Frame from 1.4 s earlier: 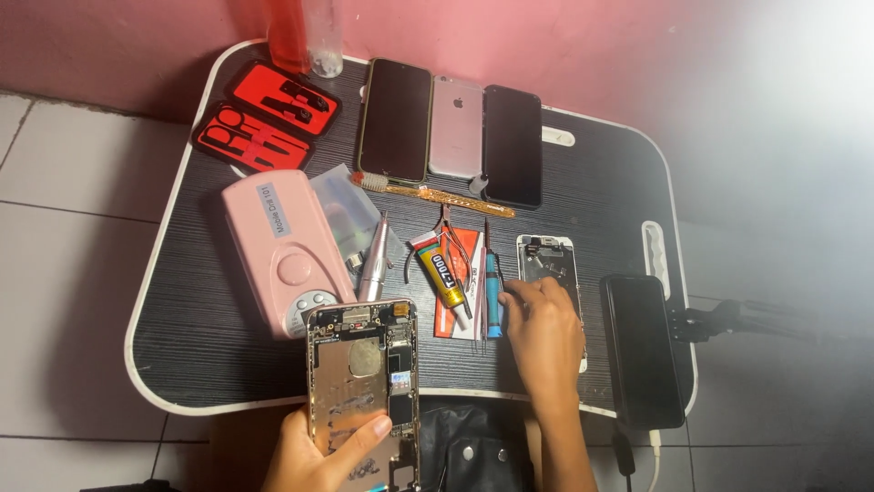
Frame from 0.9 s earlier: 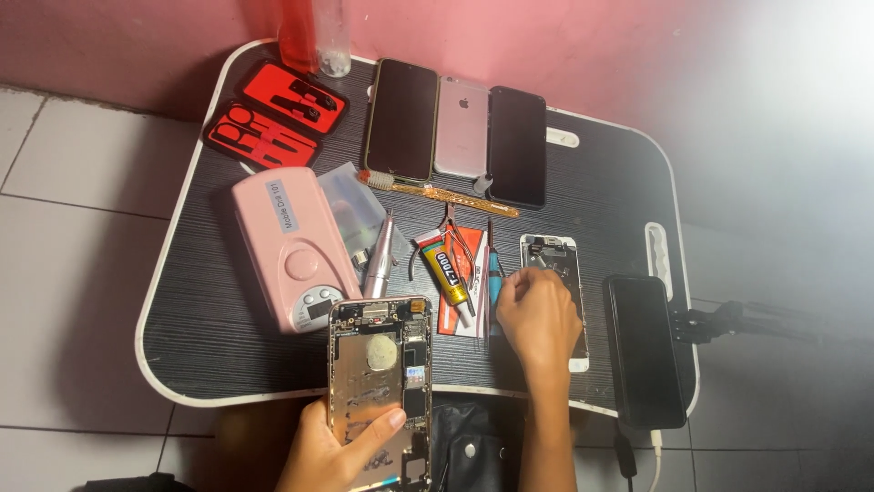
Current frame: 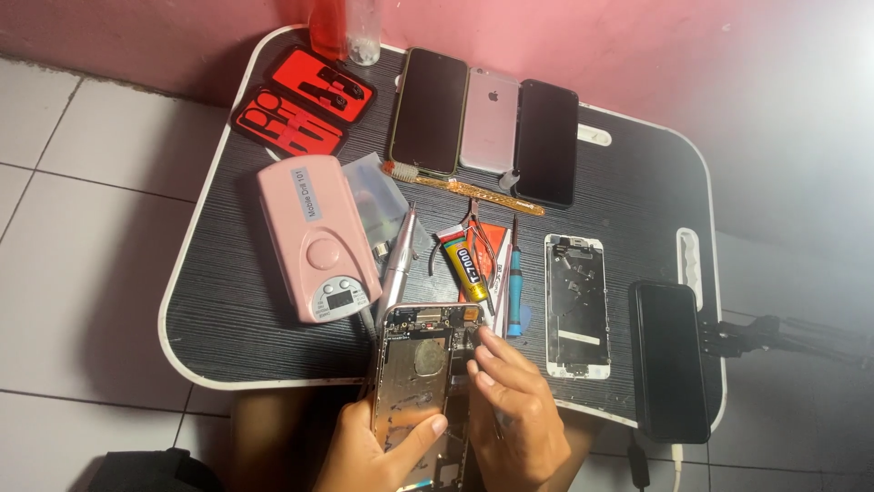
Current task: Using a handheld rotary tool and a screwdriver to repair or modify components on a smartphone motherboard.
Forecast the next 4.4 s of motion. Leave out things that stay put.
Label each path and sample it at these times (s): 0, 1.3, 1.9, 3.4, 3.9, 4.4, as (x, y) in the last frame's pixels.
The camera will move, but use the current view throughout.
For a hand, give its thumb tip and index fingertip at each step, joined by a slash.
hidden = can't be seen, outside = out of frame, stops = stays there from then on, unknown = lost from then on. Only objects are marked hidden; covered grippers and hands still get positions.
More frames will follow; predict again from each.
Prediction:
opened smartphone chassis with motherboard: (423, 400) (422, 399) (403, 396) (406, 377) (423, 385) (437, 402)
thin black pry tool: (497, 421) (540, 453) hidden hidden hidden hidden
small metal camera bracket: (471, 314) (461, 310) (532, 308) (589, 301) hidden hidden
left hand: (434, 431)/(433, 419) (436, 428)/(430, 408) (417, 420)/(415, 408) (417, 401)/(416, 371) (432, 414)/(431, 382) (440, 437)/(445, 409)
right hand: (468, 374)/(477, 384) (459, 352)/(472, 373) (542, 328)/(559, 337) (594, 309)/(606, 298) (602, 339)/(588, 316) (496, 387)/(489, 361)

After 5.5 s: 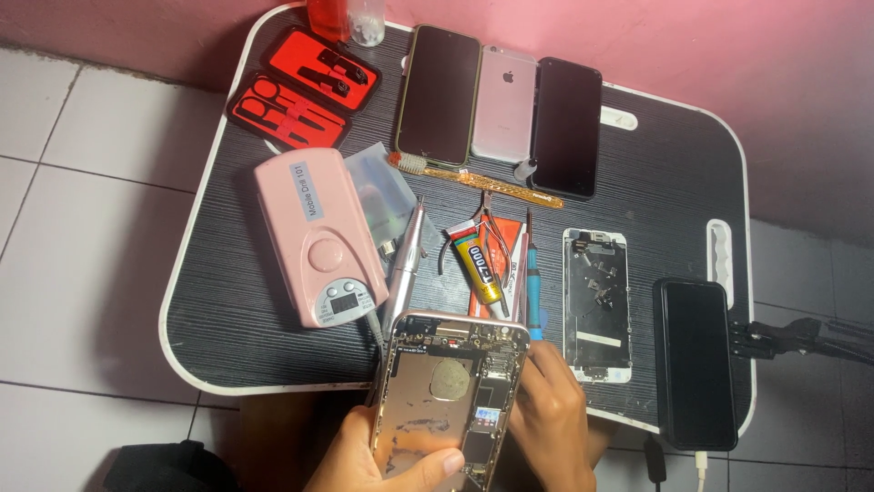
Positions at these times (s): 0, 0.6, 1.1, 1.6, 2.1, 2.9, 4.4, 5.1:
opened smartphone chassis with motherboard: (444, 418) (439, 415) (435, 417) (347, 381) (381, 404) (434, 408) (434, 411) (448, 418)
blue precision screwdriver: (533, 283) (533, 283) (533, 283) (533, 283) (533, 283) hidden (594, 395) (584, 392)
left hand: (443, 465)/(450, 424) (436, 463)/(447, 441) (432, 466)/(446, 434) (363, 418)/(365, 388) (376, 439)/(381, 376) (410, 397)/(418, 382) (442, 416)/(441, 403) (455, 429)/(448, 414)
right hand: (500, 384)/(500, 362) (489, 394)/(487, 369) (540, 363)/(542, 348) (554, 351)/(559, 338) (515, 344)/(536, 320) unknown

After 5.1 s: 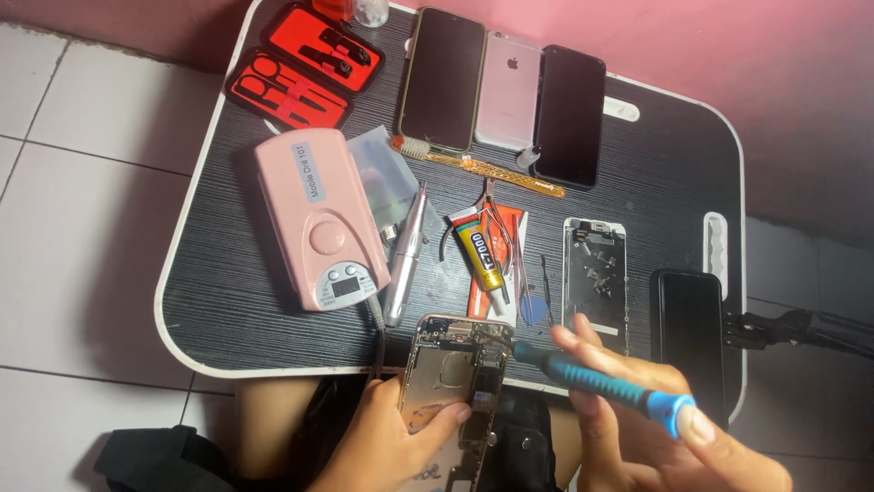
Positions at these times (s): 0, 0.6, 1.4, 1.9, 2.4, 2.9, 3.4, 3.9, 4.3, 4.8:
opened smartphone chassis with motherboard: (451, 407) (461, 413) (463, 411) (464, 416) (461, 419) (457, 407) (455, 416) (463, 416) stops
blue precision screwdriver: (598, 383) (609, 401) (616, 401) (619, 400) (612, 397) (609, 401) (629, 413) (601, 413) (602, 416) (598, 402)
left hand: (458, 418)/(450, 404) (465, 430)/(464, 408) (464, 428)/(462, 409) (467, 433)/(465, 411) (467, 439)/(466, 414) (460, 416)/(448, 341) (455, 427)/(439, 344) (467, 434)/(460, 348) stops
right hand: (636, 406)/(582, 360) (545, 449)/(678, 409) (565, 415)/(643, 366) (561, 430)/(671, 379) (555, 405)/(621, 370) (567, 392)/(634, 376) (573, 415)/(627, 382) (570, 414)/(578, 388) (580, 423)/(580, 391) (587, 403)/(591, 374)

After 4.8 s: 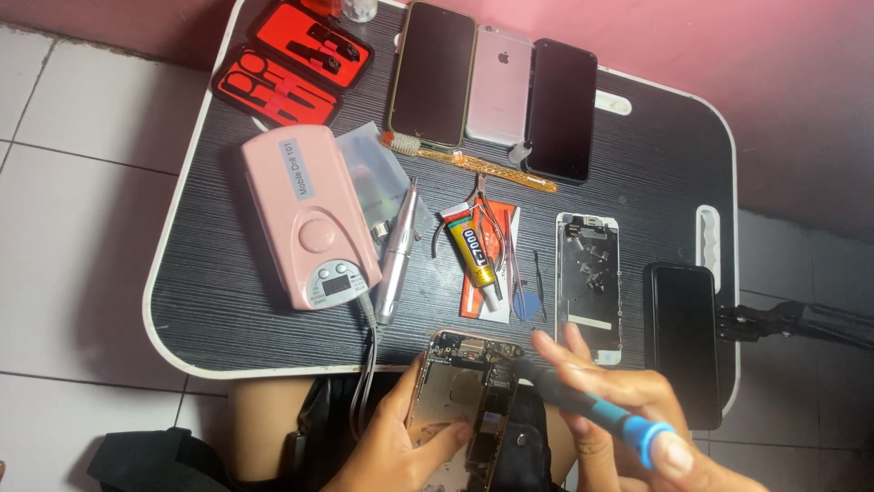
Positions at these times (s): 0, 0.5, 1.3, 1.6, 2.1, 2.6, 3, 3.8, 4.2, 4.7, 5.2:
opened smartphone chassis with motherboard: (459, 418) (456, 413) (456, 386) (448, 374) (449, 367) (447, 359) (454, 353) (454, 345) (458, 330) stops
blue precision screwdriver: (590, 405) (610, 401) (601, 387) (577, 372) (568, 364) (581, 354) (584, 329) (588, 300) (584, 295) (585, 288) (587, 305)
left hand: (463, 434)/(454, 349) (458, 426)/(454, 347) (457, 404)/(441, 323) (455, 383)/(438, 311) (454, 376)/(438, 307) (455, 366)/(438, 299) (463, 351)/(451, 284) (470, 342)/(457, 270) (476, 325)/(458, 250) (478, 327)/(462, 253) (478, 327)/(466, 258)
right hand: (580, 403)/(584, 374) (567, 414)/(606, 350) (542, 408)/(664, 414) (528, 401)/(656, 420) (526, 369)/(649, 397) (553, 362)/(653, 384) (545, 344)/(659, 377) (551, 319)/(664, 330) (554, 319)/(657, 336) (521, 304)/(660, 321) (541, 298)/(659, 345)

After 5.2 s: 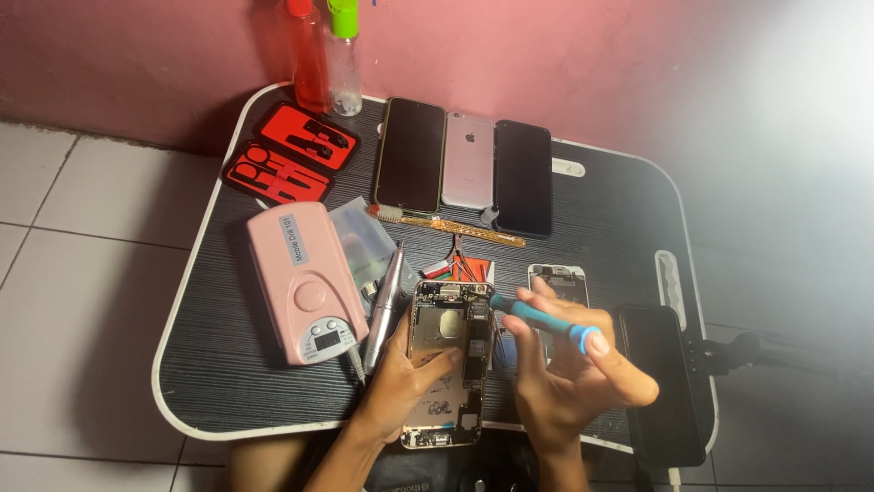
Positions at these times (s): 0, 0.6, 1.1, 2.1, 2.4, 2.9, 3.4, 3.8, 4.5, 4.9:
blue precision screwdriver: (541, 320) (542, 319) (542, 316) (559, 338) (510, 353) (461, 365) (463, 359) (458, 371) (472, 364) (463, 380)
right hand: (507, 320)/(593, 345) (508, 342)/(596, 350) (493, 327)/(596, 337) (540, 339)/(608, 371) (488, 336)/(495, 299) (448, 336)/(446, 311) (437, 325)/(444, 306) (442, 330)/(447, 313) (453, 330)/(455, 300) (456, 352)/(450, 311)

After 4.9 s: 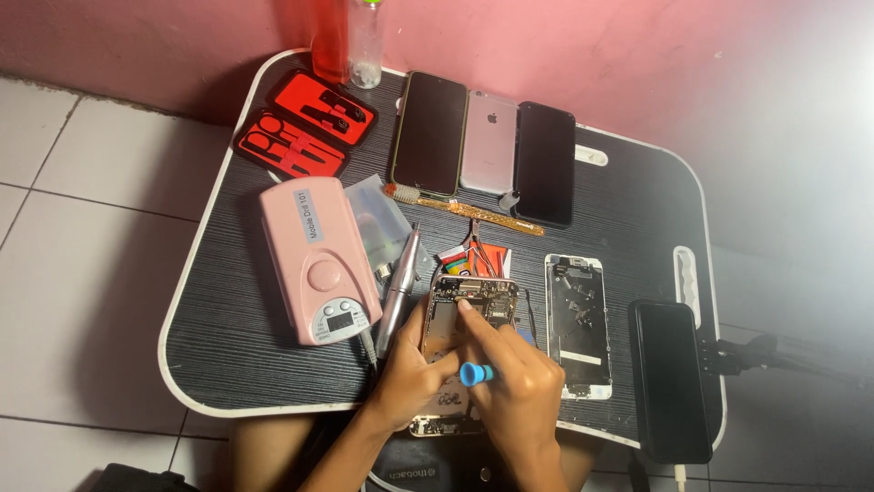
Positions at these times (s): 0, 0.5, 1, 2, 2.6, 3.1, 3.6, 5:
blue precision screwdriver: (477, 373) (481, 384) (632, 369) (582, 348) (585, 345) (586, 345) (582, 344) (564, 330)
left hand: (467, 355)/(466, 295) (453, 317)/(461, 280) (460, 322)/(461, 279) stops
right hand: (470, 344)/(467, 302) (492, 377)/(479, 320) (625, 374)/(691, 388) (575, 352)/(655, 385) (574, 348)/(659, 379) (578, 347)/(660, 379) (574, 345)/(657, 378) (531, 339)/(616, 365)

